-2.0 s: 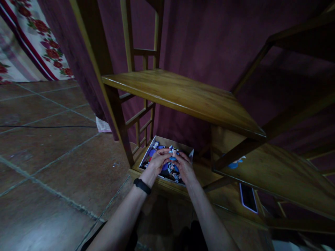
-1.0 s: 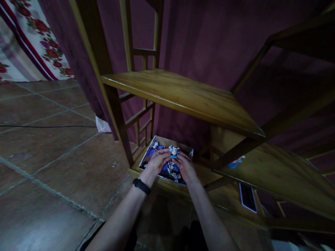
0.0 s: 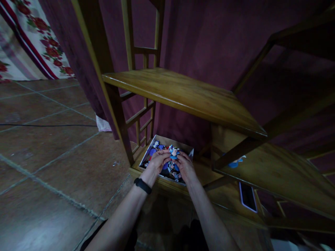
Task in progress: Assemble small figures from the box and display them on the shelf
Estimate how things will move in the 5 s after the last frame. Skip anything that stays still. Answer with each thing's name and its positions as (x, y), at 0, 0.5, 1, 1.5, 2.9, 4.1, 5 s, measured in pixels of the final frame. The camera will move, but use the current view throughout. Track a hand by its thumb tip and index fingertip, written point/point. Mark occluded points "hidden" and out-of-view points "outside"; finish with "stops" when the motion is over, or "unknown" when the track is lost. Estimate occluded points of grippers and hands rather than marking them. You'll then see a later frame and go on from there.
left hand: (172, 154)/(170, 152) (172, 153)/(170, 150) (178, 158)/(177, 150) (174, 161)/(178, 154) (174, 159)/(173, 152) (173, 151)/(171, 153) (172, 153)/(170, 153)

